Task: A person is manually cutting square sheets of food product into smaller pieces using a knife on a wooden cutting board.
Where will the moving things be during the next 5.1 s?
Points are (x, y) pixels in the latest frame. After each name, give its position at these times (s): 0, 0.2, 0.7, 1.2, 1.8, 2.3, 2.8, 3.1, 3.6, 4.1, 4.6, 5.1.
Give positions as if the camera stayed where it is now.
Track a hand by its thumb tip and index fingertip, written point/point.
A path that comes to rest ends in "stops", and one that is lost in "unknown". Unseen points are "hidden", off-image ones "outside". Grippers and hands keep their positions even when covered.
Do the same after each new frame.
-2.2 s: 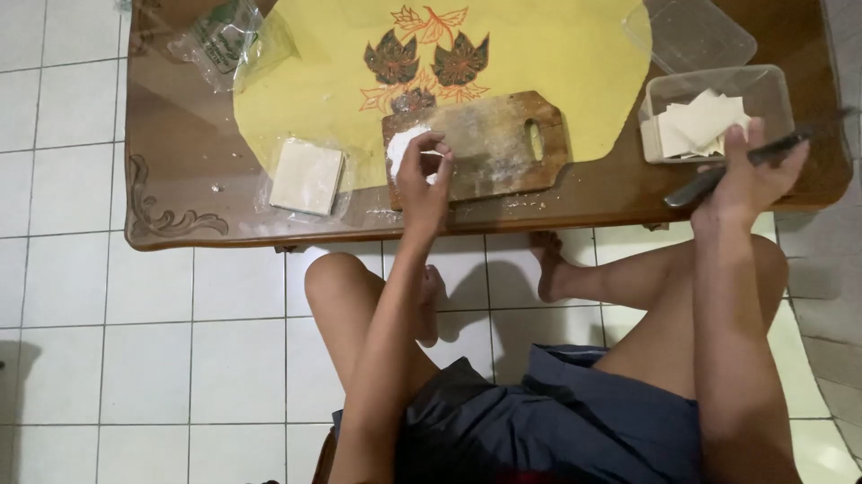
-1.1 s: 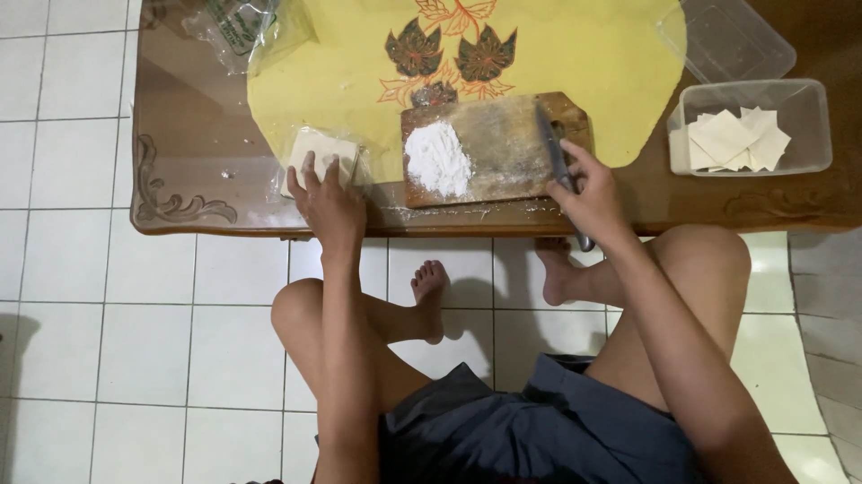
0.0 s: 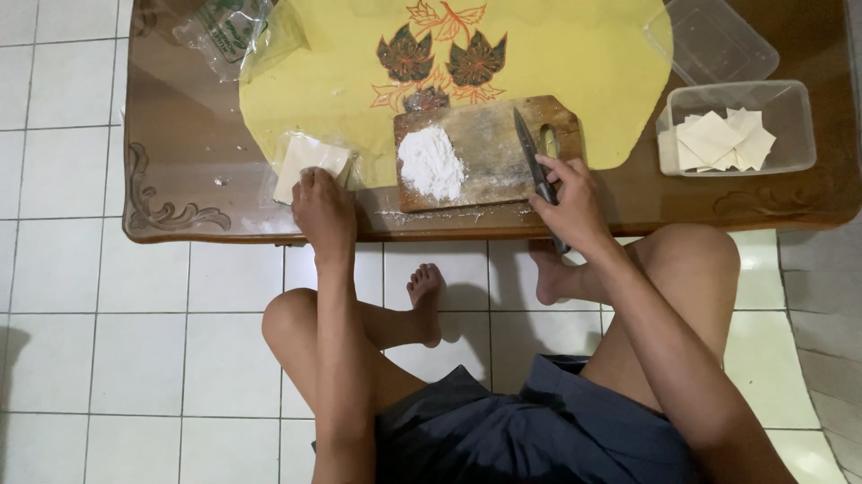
black-handled kitchen knife: (540, 176) (539, 177) (539, 176) (555, 160) (619, 125) (599, 139) (577, 151) (570, 154) (533, 176) (498, 183) (498, 176) (509, 168)
square pale dough sheet: (312, 168) (310, 167) (316, 167) (375, 156) (532, 141) (525, 145) (514, 150) (509, 149) (495, 150) (486, 147) (485, 152) (484, 155)
left hand: (326, 189)/(329, 183) (321, 185)/(325, 181) (339, 183)/(341, 184) (328, 155)/(344, 142) (457, 142)/(485, 114) (463, 145)/(495, 121) (438, 131)/(504, 98) (483, 145)/(513, 96) (489, 161)/(494, 139) (484, 163)/(493, 131) (477, 170)/(487, 147) (474, 160)/(484, 133)
right hand: (535, 198)/(538, 159) (534, 198)/(538, 158) (535, 198)/(538, 159) (549, 183)/(573, 149) (595, 141)/(600, 122) (561, 159)/(574, 130) (543, 167)/(550, 148) (533, 171)/(547, 143) (532, 168)/(557, 122) (511, 183)/(532, 134) (509, 176)/(530, 127) (514, 167)/(545, 115)

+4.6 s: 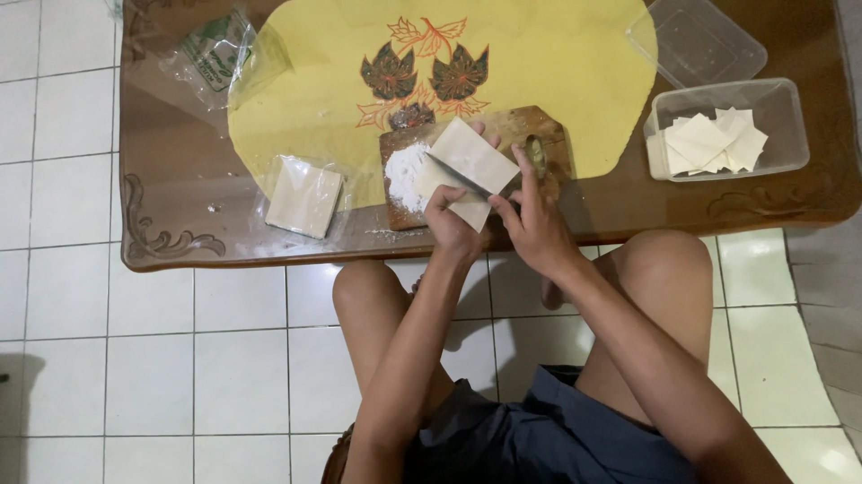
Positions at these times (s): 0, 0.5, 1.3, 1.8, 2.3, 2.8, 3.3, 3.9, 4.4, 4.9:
black-handled kitchen knife: (482, 192) (493, 184) (497, 178) (496, 185) (504, 179) (507, 175) (504, 166) (494, 161) (493, 166) (509, 147)
square pale dough sheet: (466, 171) (462, 176) (463, 179) (460, 180) (465, 174) (472, 162) (466, 165) (455, 159) (459, 158) (463, 151)
left hand: (463, 186)/(472, 162) (457, 178)/(466, 150) (459, 187)/(468, 162) (454, 189)/(461, 159) (458, 189)/(467, 148) (466, 178)/(478, 146) (462, 183)/(472, 155) (450, 174)/(454, 135) (453, 174)/(460, 145) (460, 167)/(465, 137)
right hand: (493, 192)/(512, 142) (497, 183)/(526, 129) (501, 178)/(524, 126) (507, 182)/(527, 133) (510, 181)/(534, 129) (516, 177)/(530, 115) (512, 161)/(529, 109) (500, 166)/(531, 103) (498, 168)/(516, 112) (515, 151)/(536, 102)

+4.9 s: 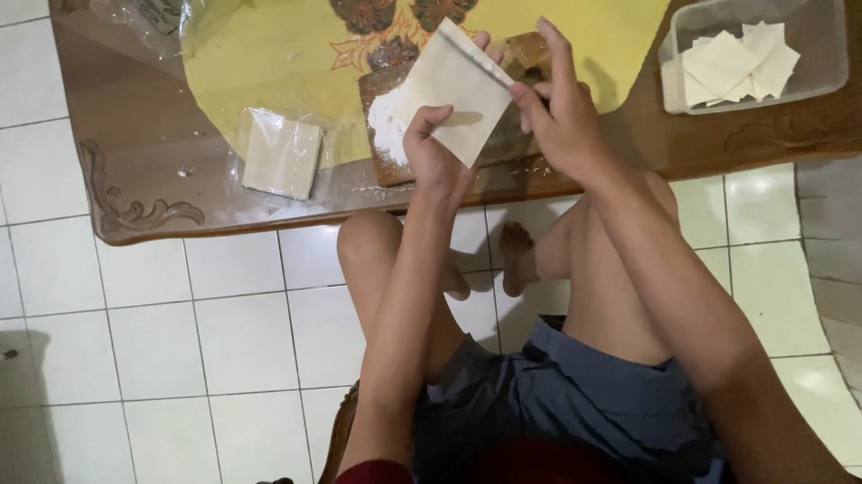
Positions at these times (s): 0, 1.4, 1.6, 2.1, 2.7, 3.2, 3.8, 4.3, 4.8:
black-handled kitchen knife: (506, 83) (468, 118) (482, 92) (468, 116) (476, 112) (490, 89) (483, 104) (491, 84) (463, 134)
square pale dough sheet: (454, 91) (452, 100) (454, 101) (450, 106) (442, 121) (446, 126) (439, 121) stops
left hand: (451, 110)/(455, 75) (456, 118)/(457, 118) (456, 116)/(461, 103) (453, 123)/(463, 106) (450, 133)/(459, 121) (451, 130)/(454, 128) (441, 126)/(439, 108) (438, 127)/(437, 106) (441, 128)/(444, 105)
right hand: (513, 87)/(537, 25) (480, 114)/(499, 43) (489, 88)/(522, 22) (473, 112)/(496, 45) (477, 105)/(498, 48) (493, 84)/(522, 32) (482, 103)/(504, 53) (494, 81)/(505, 51) (467, 129)/(480, 77)

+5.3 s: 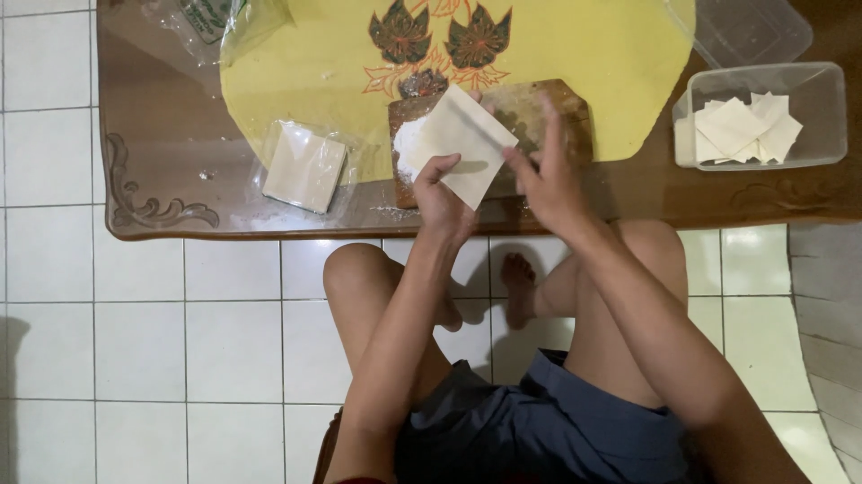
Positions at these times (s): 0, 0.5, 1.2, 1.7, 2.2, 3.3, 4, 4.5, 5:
black-handled kitchen knife: (501, 149) (492, 155) (500, 138) (482, 160) (494, 147) (498, 134) (505, 134) (492, 155) (503, 141)
left hand: (458, 147)/(463, 122) (461, 146)/(471, 127) (475, 163)/(480, 124) (470, 165)/(487, 151) (472, 161)/(483, 143) (473, 167)/(478, 135) (473, 166)/(478, 142) (470, 157)/(484, 138) (475, 159)/(489, 143)
right hand: (504, 143)/(537, 89) (487, 158)/(513, 104) (506, 136)/(542, 83) (490, 155)/(507, 108) (495, 144)/(524, 90) (505, 131)/(537, 82) (508, 131)/(529, 91) (487, 152)/(509, 102) (506, 135)/(528, 95)

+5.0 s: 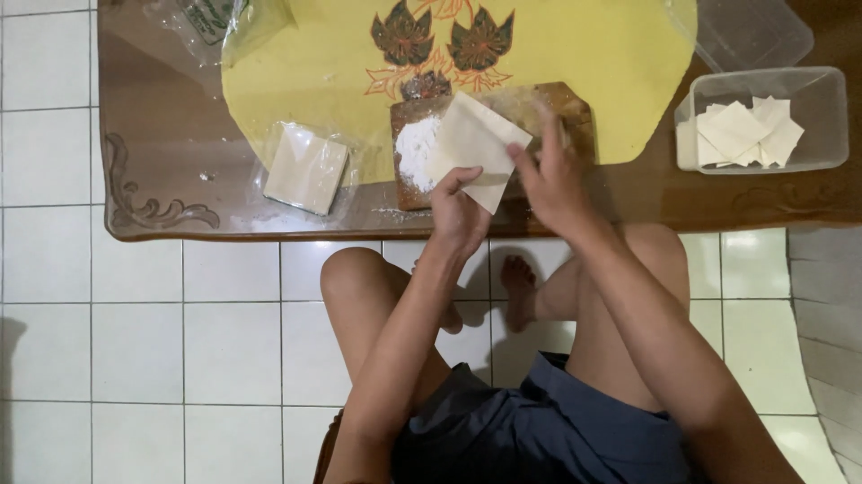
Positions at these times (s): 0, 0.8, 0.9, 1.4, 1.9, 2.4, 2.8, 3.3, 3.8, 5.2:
black-handled kitchen knife: (506, 145) (488, 168) (501, 148) (481, 174) (496, 156) (489, 171) (485, 171) (500, 145) (492, 164) (505, 151)
left hand: (477, 163)/(491, 147) (483, 175)/(486, 175) (486, 173)/(491, 161) (485, 178)/(486, 165) (490, 177)/(485, 160) (487, 183)/(481, 164) (480, 179)/(485, 175) (465, 169)/(475, 151) (465, 168)/(474, 151) (467, 171)/(477, 157)
right hand: (509, 139)/(531, 100) (495, 161)/(513, 107) (507, 146)/(530, 92) (499, 152)/(521, 94) (497, 151)/(516, 89) (488, 165)/(500, 103) (494, 166)/(509, 107) (504, 135)/(531, 83) (490, 156)/(505, 100) (514, 140)/(522, 105)

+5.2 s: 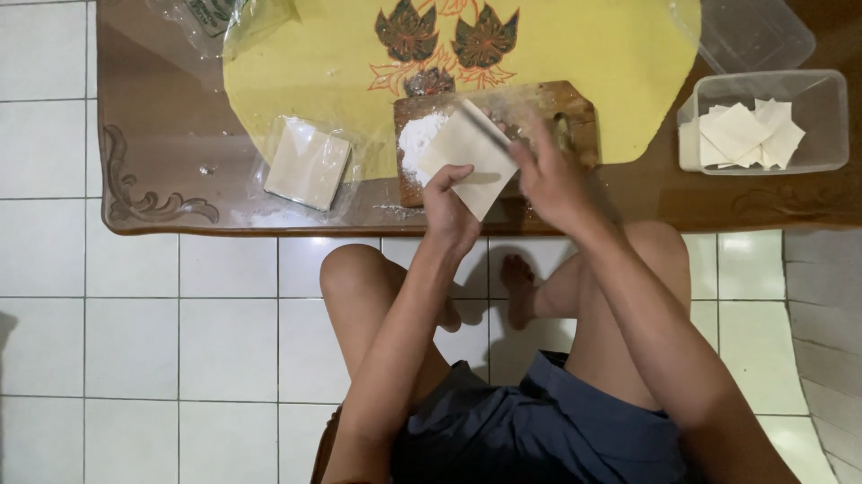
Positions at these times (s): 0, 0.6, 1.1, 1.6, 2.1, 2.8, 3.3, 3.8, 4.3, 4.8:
black-handled kitchen knife: (508, 148) (524, 132) (538, 167) (549, 139) (504, 151) (486, 167) (506, 138) (505, 147) (501, 148) (514, 132)
square pale dough sheet: (469, 157) (471, 153) (491, 130) (481, 150) (477, 150) (471, 152) (472, 155) (474, 157) stops
left hand: (469, 169)/(479, 155) (469, 161)/(476, 146) (453, 146)/(470, 119) (457, 146)/(469, 136) (472, 167)/(480, 142) (469, 174)/(477, 151) (473, 170)/(485, 148) (472, 170)/(483, 149) (477, 169)/(489, 148) (484, 175)/(489, 149)
right hand: (517, 137)/(525, 102) (500, 146)/(509, 132) (507, 159)/(507, 159) (540, 135)/(540, 140) (509, 150)/(540, 101) (483, 161)/(507, 102) (510, 130)/(539, 79) (505, 142)/(532, 93) (501, 145)/(514, 98) (518, 135)/(540, 89)

